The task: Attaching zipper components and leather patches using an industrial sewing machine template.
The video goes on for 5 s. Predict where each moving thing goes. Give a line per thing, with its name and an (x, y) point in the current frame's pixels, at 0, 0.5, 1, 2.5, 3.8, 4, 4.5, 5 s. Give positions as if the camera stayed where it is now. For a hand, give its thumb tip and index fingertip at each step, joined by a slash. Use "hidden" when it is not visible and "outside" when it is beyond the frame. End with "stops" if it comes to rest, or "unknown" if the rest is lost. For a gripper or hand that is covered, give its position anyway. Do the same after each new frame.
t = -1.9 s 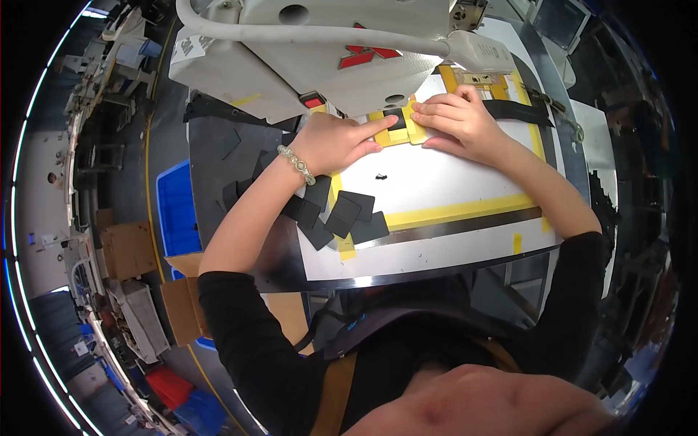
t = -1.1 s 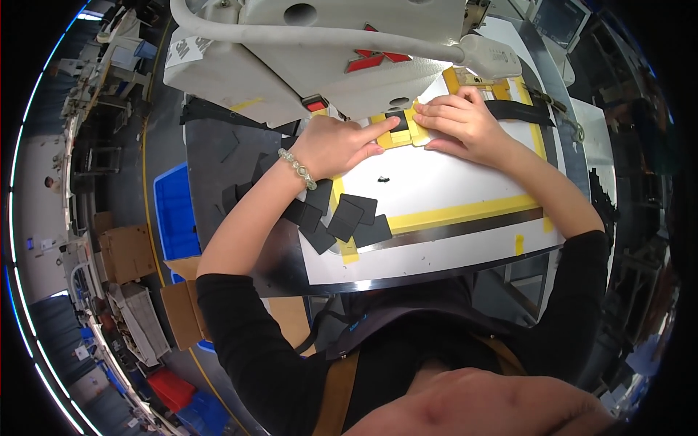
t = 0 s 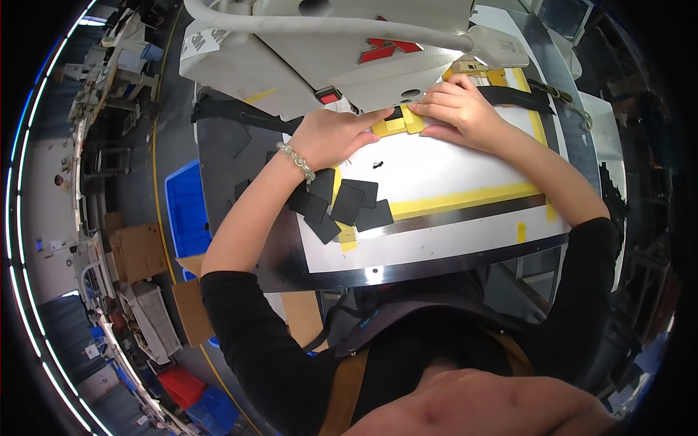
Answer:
black zipper strip with leather end patch: (496, 95) (501, 97) (500, 91) (455, 111) (469, 107) (465, 109) (467, 100) (479, 117)
left hand: (374, 140)/(388, 112) (378, 138)/(362, 116) (375, 132)/(370, 105) (357, 211)/(360, 187) (358, 215)/(358, 195) stops
right hand: (429, 133)/(418, 107) (427, 130)/(417, 105) (426, 126)/(418, 101) (416, 89)/(418, 62) (433, 103)/(451, 109) (424, 98)/(443, 109) (440, 87)/(451, 99) (455, 103)/(472, 114)

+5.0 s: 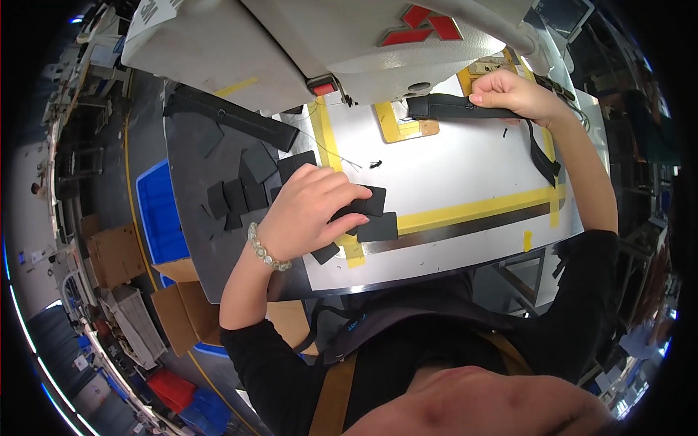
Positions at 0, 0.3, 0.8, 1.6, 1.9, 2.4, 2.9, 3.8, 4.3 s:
black zipper strip with leather end patch: (493, 112) (491, 118) (493, 122) (490, 116) (488, 110) (479, 108) (484, 100) (496, 121) (495, 116)
left hand: (362, 222)/(362, 199) (368, 222)/(368, 201) (364, 224)/(364, 203) (372, 186)/(375, 154) (395, 152)/(398, 120) (395, 140)/(394, 128) (396, 140)/(408, 122) (374, 133)/(392, 107) (375, 127)/(397, 106)
right hand: (469, 96)/(485, 109) (423, 97)/(438, 103) (407, 106)/(401, 75) (419, 111)/(432, 108) (419, 109)/(422, 93) (414, 102)/(423, 98) (420, 106)/(413, 74) (432, 125)/(425, 114) (434, 122)/(421, 120)

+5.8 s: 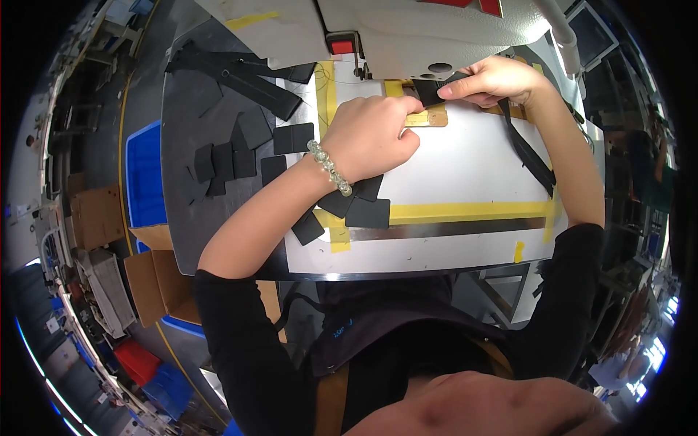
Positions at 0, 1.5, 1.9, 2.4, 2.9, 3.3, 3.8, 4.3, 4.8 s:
black zipper strip with leather end patch: (506, 112) (481, 136) (497, 133) (483, 145) (480, 153) (475, 153) (470, 147) (475, 152) (484, 152)
left hand: (404, 131)/(412, 109) (386, 126)/(403, 109) (378, 118)/(392, 105) (398, 105)/(419, 93) (390, 111)/(411, 99) (391, 103)/(410, 91) (402, 99)/(405, 96) (389, 107)/(400, 97) (393, 104)/(408, 99)
right hand: (440, 96)/(452, 97) (425, 104)/(432, 104) (422, 108)/(433, 103) (427, 109)/(433, 110) (425, 98)/(428, 107) (416, 103)/(426, 111) (415, 104)/(418, 112) (421, 114)/(422, 113) (426, 113)/(426, 110)

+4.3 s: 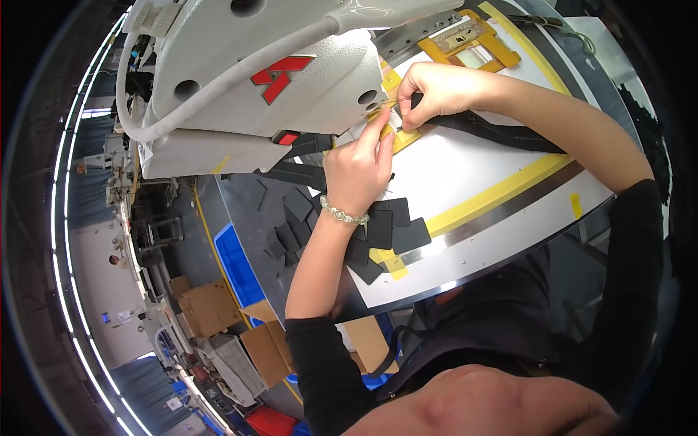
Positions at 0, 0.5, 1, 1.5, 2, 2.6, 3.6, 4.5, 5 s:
black zipper strip with leather end patch: (480, 129) (488, 123) (493, 127) (496, 121) (486, 113) (481, 134) (491, 146) (487, 175) (482, 175)
left hand: (385, 136)/(388, 123) (386, 132)/(395, 120) (394, 131)/(402, 116) (387, 126)/(394, 116) (392, 140)/(407, 120) (371, 156)/(360, 126) (353, 148)/(335, 128) (330, 146)/(311, 150) (324, 156)/(306, 163)
right hand: (412, 126)/(416, 124) (417, 122)/(418, 118) (416, 122)/(419, 114) (418, 107)/(417, 99) (396, 92)/(404, 93) (391, 85)/(398, 92) (401, 90)/(409, 101) (407, 103)/(404, 108) (401, 109)/(397, 99)

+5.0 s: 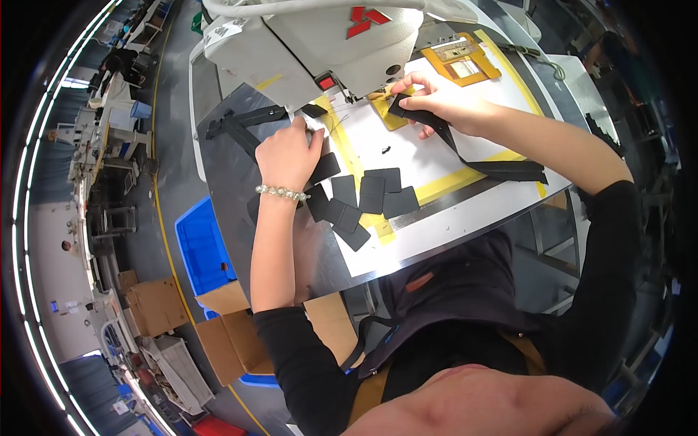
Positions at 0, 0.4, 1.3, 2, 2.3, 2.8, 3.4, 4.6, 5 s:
black zipper strip with leather end patch: (460, 159) (450, 167) (347, 194) (339, 198) (340, 198) (342, 194) (336, 196) (339, 286) (401, 275)
left hand: (320, 131)/(301, 136) (307, 152)/(292, 150) (352, 156)/(350, 135) (330, 168)/(327, 154) (329, 171)/(326, 157) (334, 171)/(331, 160) (331, 174)/(328, 165) (332, 273)/(337, 264) (405, 279)/(393, 250)
right hand: (400, 97)/(395, 91) (393, 133)/(385, 121) (511, 0)/outside (503, 20)/(515, 7) (503, 21)/(512, 6) (503, 21)/(514, 7) (508, 18)/(523, 12) (541, 23)/(536, 13) (486, 264)/(470, 251)

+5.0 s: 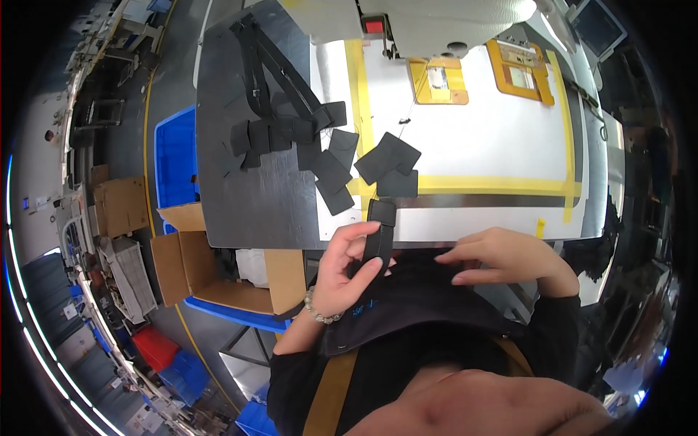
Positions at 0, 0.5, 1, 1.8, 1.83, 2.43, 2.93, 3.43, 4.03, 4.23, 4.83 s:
black zipper strip with leather end patch: (373, 256) (398, 254) (404, 252) (403, 249) (403, 249) (405, 246) (407, 241) (410, 241) (421, 218) (425, 211) (415, 245)
left hand: (376, 262)/(374, 228) (401, 269)/(356, 200) (397, 259)/(350, 194) (394, 255)/(357, 188) (394, 255)/(359, 188) (390, 240)/(394, 218) (396, 233)/(400, 222) (371, 219)/(382, 189) (403, 218)/(414, 182) (412, 226)/(428, 194) (384, 229)/(387, 212)
right hand: (460, 279)/(449, 258) (411, 253)/(397, 225) (416, 245)/(406, 195) (414, 248)/(406, 195) (414, 248)/(406, 194) (418, 243)/(411, 190) (420, 241)/(414, 188) (422, 242)/(415, 191) (414, 190)/(398, 188) (425, 236)/(416, 192) (425, 245)/(420, 193)

